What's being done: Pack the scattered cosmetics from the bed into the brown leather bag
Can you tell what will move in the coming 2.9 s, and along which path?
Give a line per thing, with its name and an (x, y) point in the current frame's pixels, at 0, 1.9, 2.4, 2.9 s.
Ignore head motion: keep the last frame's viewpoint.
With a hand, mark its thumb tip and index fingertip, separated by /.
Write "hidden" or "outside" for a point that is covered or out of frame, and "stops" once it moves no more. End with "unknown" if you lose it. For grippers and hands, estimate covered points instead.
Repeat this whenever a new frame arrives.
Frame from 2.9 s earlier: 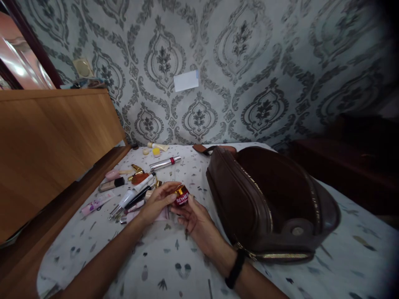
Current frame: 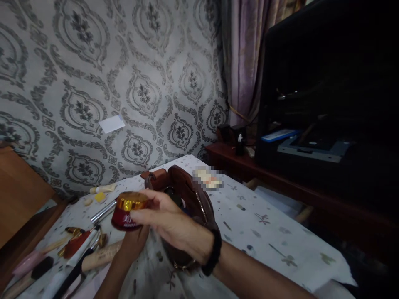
red jar with gold lid: (130, 211) (162, 188) stops
right hand: (128, 215)/(126, 196) (159, 179)/(163, 177) (155, 169)/(158, 172) (160, 170)/(155, 179)

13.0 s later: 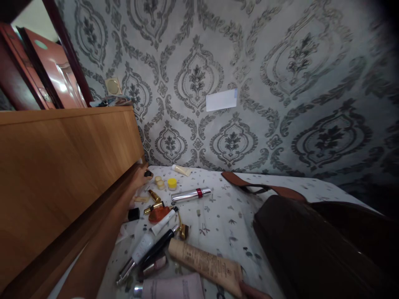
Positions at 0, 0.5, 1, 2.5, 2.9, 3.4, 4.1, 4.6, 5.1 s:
small jar with black lid: (148, 174) (171, 194) (246, 295) outside outside outside hidden outside outside
left hand: (151, 178)/(150, 172) (173, 204)/(175, 188) outside/(257, 280) outside/(239, 281) outside/(233, 280) outside/(243, 284) outside/(255, 295) outside outside

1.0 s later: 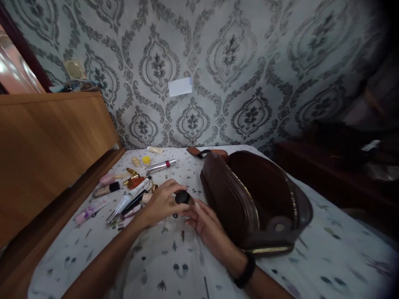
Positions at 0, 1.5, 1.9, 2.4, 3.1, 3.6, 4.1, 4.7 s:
small jar with black lid: (182, 199) (188, 209) (186, 212) (192, 212) (283, 165) (250, 189) (252, 194) (250, 193)
left hand: (187, 203)/(189, 191) (187, 214)/(183, 198) (186, 218)/(182, 201) (188, 219)/(186, 200) (190, 224)/(188, 199) (189, 227)/(192, 209) (188, 227)/(194, 210) (191, 228)/(193, 210)
right hand: (193, 203)/(187, 200) (192, 216)/(190, 202) (186, 223)/(187, 203) (189, 220)/(192, 203) (273, 169)/(267, 165) (255, 201)/(253, 192) (265, 211)/(260, 205) (269, 208)/(253, 200)

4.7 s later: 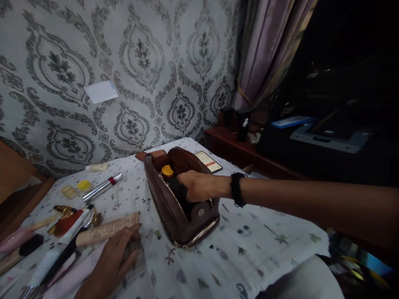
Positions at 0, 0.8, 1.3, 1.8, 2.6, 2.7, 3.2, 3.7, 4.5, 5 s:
round pink jar: (15, 241) (15, 241) (15, 241) (15, 241) (15, 241) (14, 239) (7, 227) (92, 218) (121, 230) (120, 236)
left hand: (137, 248)/(139, 226) (136, 242)/(141, 228) (125, 241)/(132, 225) (99, 223)/(106, 216) (34, 227)/(31, 222) (24, 230)/(15, 229) (17, 219)/(12, 222) (76, 209)/(98, 211) (121, 240)/(113, 220) (122, 243)/(112, 224)
right hand: (192, 196)/(182, 193) (176, 185)/(160, 179) (119, 277)/(94, 281) (127, 235)/(118, 227) (126, 235)/(119, 231) (126, 234)/(120, 231) (128, 235)/(120, 233) (122, 236)/(114, 225) (114, 248)/(123, 212) (119, 260)/(115, 220)

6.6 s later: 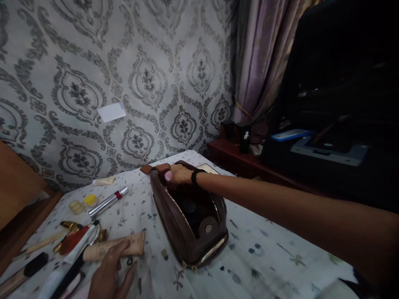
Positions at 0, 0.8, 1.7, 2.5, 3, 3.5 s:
small jar with bright yellow lid: (91, 201) (91, 201) (91, 201) (91, 201) (91, 201) (82, 198)
left hand: (131, 263)/(126, 243) (129, 263)/(129, 242) (121, 250)/(123, 235) (106, 234)/(110, 222) (95, 198)/(90, 193) (87, 196)/(84, 193)
right hand: (168, 182)/(168, 179) (162, 166)/(167, 172) (129, 268)/(119, 251) (130, 255)/(125, 245) (133, 253)/(122, 243) (133, 253)/(123, 244)

